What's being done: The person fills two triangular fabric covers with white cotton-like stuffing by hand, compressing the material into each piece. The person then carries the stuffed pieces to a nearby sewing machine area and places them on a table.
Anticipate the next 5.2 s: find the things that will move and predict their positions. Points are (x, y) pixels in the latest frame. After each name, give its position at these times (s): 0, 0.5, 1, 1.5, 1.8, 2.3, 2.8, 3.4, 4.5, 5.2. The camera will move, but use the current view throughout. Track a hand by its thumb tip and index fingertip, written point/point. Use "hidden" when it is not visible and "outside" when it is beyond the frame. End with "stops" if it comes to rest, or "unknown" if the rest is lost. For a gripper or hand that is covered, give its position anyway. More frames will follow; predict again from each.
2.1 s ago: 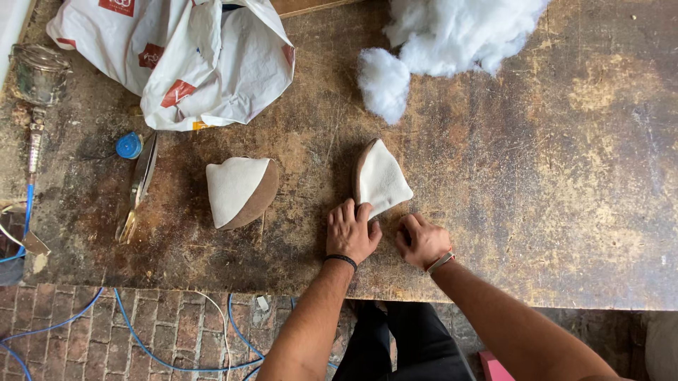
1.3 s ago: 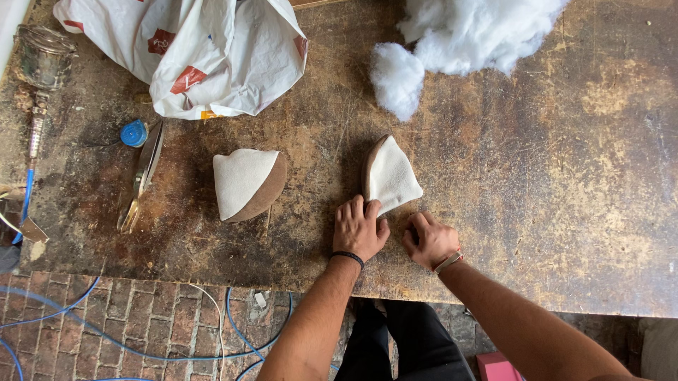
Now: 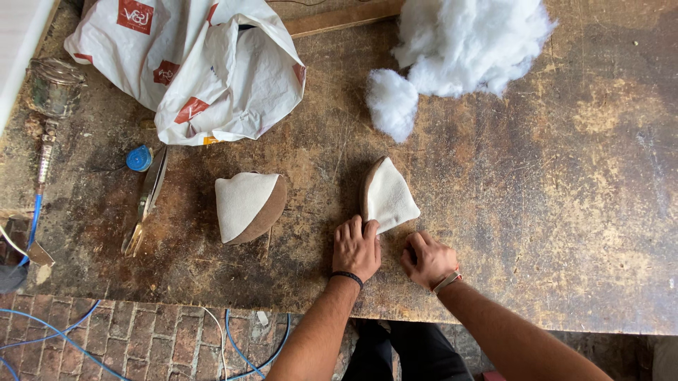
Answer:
white and brown triangular fabric cover: (388, 197) (388, 197) (388, 197) (386, 194) (389, 193) (401, 189) (407, 200) (405, 193) (360, 182) (384, 207)
small tuft of white stuffing: (392, 104) (392, 104) (392, 104) (392, 104) (392, 104) (392, 104) (392, 104) (392, 104) (382, 126) (446, 200)
left hand: (374, 239)/(371, 223) (375, 236)/(372, 223) (375, 235)/(372, 220) (374, 236)/(372, 222) (374, 225)/(373, 213) (372, 209)/(363, 188) (382, 196)/(368, 181) (392, 205)/(381, 204) (385, 208)/(371, 186) (391, 220)/(387, 213)
right hand: (407, 250)/(413, 244) (405, 250)/(411, 244) (404, 250)/(409, 244) (413, 224)/(411, 215) (408, 228)/(408, 214) (424, 217)/(429, 199) (428, 203)/(421, 197) (451, 211)/(429, 190) (395, 135)/(384, 123) (455, 221)/(454, 200)

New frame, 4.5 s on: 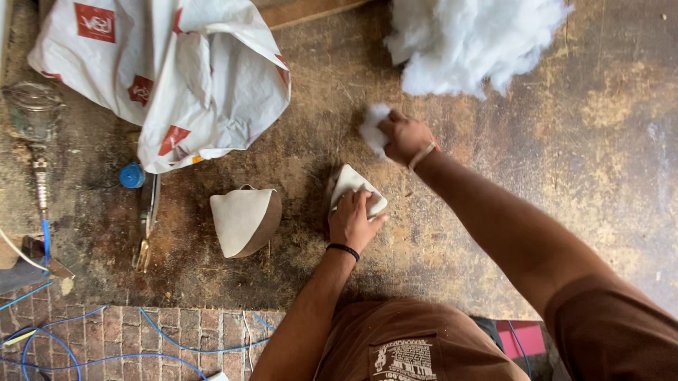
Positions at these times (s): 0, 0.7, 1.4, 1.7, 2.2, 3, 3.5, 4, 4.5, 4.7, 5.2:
white and brown triangular fabric cover: (355, 190) (380, 215) (373, 210) (370, 206) (368, 192) (383, 212) (383, 212) (383, 212) (383, 212) (375, 198) (354, 195)
large pile of white stuffing: (475, 40) (475, 40) (475, 40) (475, 40) (475, 40) (456, 39) (445, 75) (457, 80) stops
small tuft of white stuffing: (376, 128) (442, 206) (383, 225) hidden hidden hidden hidden hidden hidden hidden hidden
small tuft of white stuffing: hidden hidden hidden hidden hidden hidden (460, 207) (489, 204) (535, 213) (473, 202) (370, 194)
left hand: (381, 216)/(366, 195) (387, 228)/(384, 220) (378, 224)/(376, 213) (376, 217)/(371, 211) (383, 214)/(378, 208) (435, 147)/(435, 129) (441, 98)/(440, 95) (448, 225)/(453, 211) (400, 181)/(390, 172) (396, 211)/(384, 198) (370, 191)/(367, 180)
right hand: (389, 139)/(378, 125) (451, 227)/(450, 207) (384, 251)/(387, 245) (373, 241)/(374, 236) (375, 243)/(373, 230) (427, 96)/(424, 101) (478, 207)/(475, 198) (494, 205)/(476, 194) (524, 230)/(546, 207) (478, 214)/(490, 197) (375, 197)/(383, 200)

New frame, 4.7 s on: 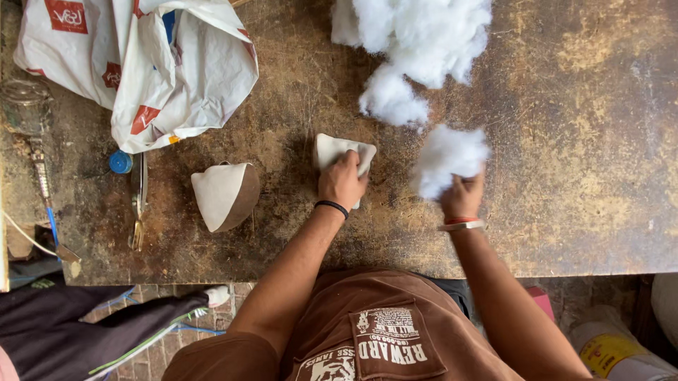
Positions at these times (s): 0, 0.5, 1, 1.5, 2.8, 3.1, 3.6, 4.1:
white and brown triangular fabric cover: (344, 159) (326, 158) (328, 150) (366, 150) (341, 170) (352, 178) (332, 253) (349, 141)
small tuft of white stuffing: (450, 159) (345, 159) (334, 183) (374, 187) (367, 156) (372, 161) hidden hidden
left hand: (370, 173)/(358, 161) (344, 155)/(342, 145) (332, 168)/(326, 158) (337, 168)/(330, 165) (373, 205)/(369, 204) (358, 149)/(348, 148) (392, 127)/(394, 133) (350, 123)/(338, 126)
right hand: (456, 171)/(468, 152) (350, 161)/(359, 164) (336, 193)/(340, 190) (364, 186)/(372, 171) (355, 173)/(365, 183) (362, 180)/(385, 157) (325, 249)/(317, 240) (351, 148)/(356, 142)

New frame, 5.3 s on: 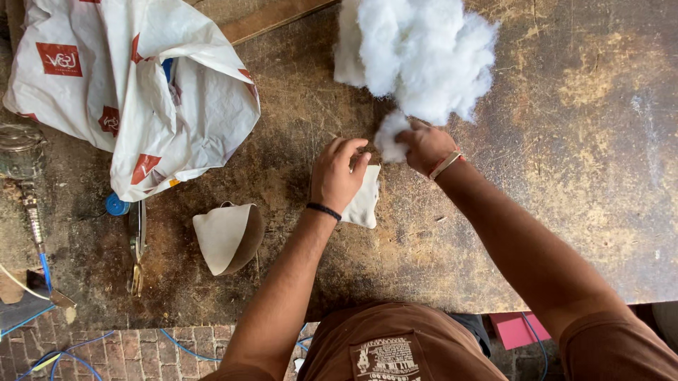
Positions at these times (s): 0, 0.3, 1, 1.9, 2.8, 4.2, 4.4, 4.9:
white and brown triangular fabric cover: (361, 198) (349, 183) (336, 191) (348, 192) (356, 204) (359, 212) (359, 212) (353, 202)
large pile of white stuffing: (415, 53) (415, 53) (415, 53) (415, 53) (415, 53) (376, 52) (377, 59) (377, 59)
small tuft of white stuffing: (392, 135) (425, 192) (365, 192) (364, 190) hidden hidden hidden hidden
small tuft of white stuffing: hidden hidden hidden hidden hidden (547, 159) (518, 177) (435, 172)
small tuft of white stuffing: hidden hidden hidden hidden hidden (371, 125) (351, 133) (333, 134)
left hand: (370, 157)/(363, 146) (372, 200)/(361, 189) (367, 181)/(363, 172) (357, 174)/(341, 161) (364, 170)/(355, 163) (367, 131)/(374, 100) (350, 146)/(337, 124) (365, 192)/(360, 182)
right hand: (401, 149)/(393, 139) (419, 190)/(433, 170) (363, 214)/(362, 209) (354, 220)/(368, 203) (412, 136)/(433, 100) (559, 157)/(544, 146) (518, 182)/(550, 162) (444, 181)/(444, 166)

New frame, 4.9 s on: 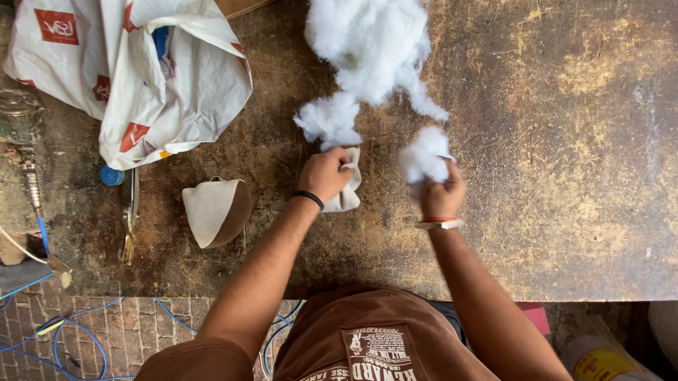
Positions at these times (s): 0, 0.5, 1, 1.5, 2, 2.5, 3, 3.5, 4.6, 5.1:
white and brown triangular fabric cover: (340, 183) (317, 185) (326, 181) (321, 180) (326, 190) (319, 197) (340, 191) (326, 192) (316, 165) (348, 191)
small tuft of white stuffing: (425, 157) (344, 162) (347, 158) hidden hidden hidden hidden hidden hidden hidden
small tuft of white stuffing: (327, 120) (327, 120) (327, 120) (327, 120) (364, 144) (330, 184) (354, 160) (340, 176) (343, 148) (364, 155)
left hand: (354, 174)/(349, 164) (332, 149)/(324, 143) (336, 156)/(329, 153) (325, 156)/(322, 150) (337, 173)/(329, 171) (322, 167)/(320, 161) (343, 167)/(336, 164) (332, 166)/(329, 156) (328, 148)/(324, 141) (353, 167)/(344, 165)
right hand: (434, 166)/(435, 151) (339, 205)/(349, 188) (353, 187)/(344, 173) (346, 150)/(329, 144) (374, 148)/(376, 144) (329, 221)/(334, 210) (363, 188)/(361, 163) (343, 178)/(343, 166) (317, 196)/(335, 186) (375, 190)/(375, 173)

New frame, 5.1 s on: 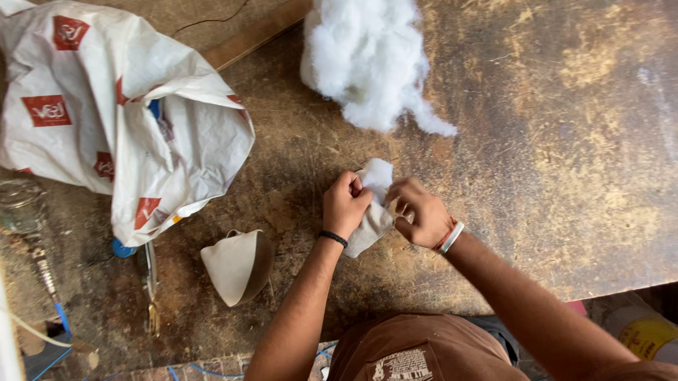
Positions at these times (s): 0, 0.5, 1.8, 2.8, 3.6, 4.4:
white and brown triangular fabric cover: (368, 217) (355, 218) (356, 194) (360, 201) (358, 190) (351, 185)
large pile of white stuffing: (366, 59) (366, 59) (366, 59) (361, 67) (368, 78) (368, 78)
small tuft of white stuffing: hidden hidden hidden hidden (426, 187) (363, 205)
left hand: (369, 192)/(360, 192) (365, 195)/(356, 194) (354, 183)/(341, 157) (378, 105)/(373, 96) (381, 211)/(366, 205) (362, 194)/(354, 184)
right hand: (397, 212)/(394, 195) (352, 236)/(374, 219) (375, 210)/(371, 198) (367, 140)/(371, 134) (442, 198)/(429, 185) (370, 206)/(374, 204)

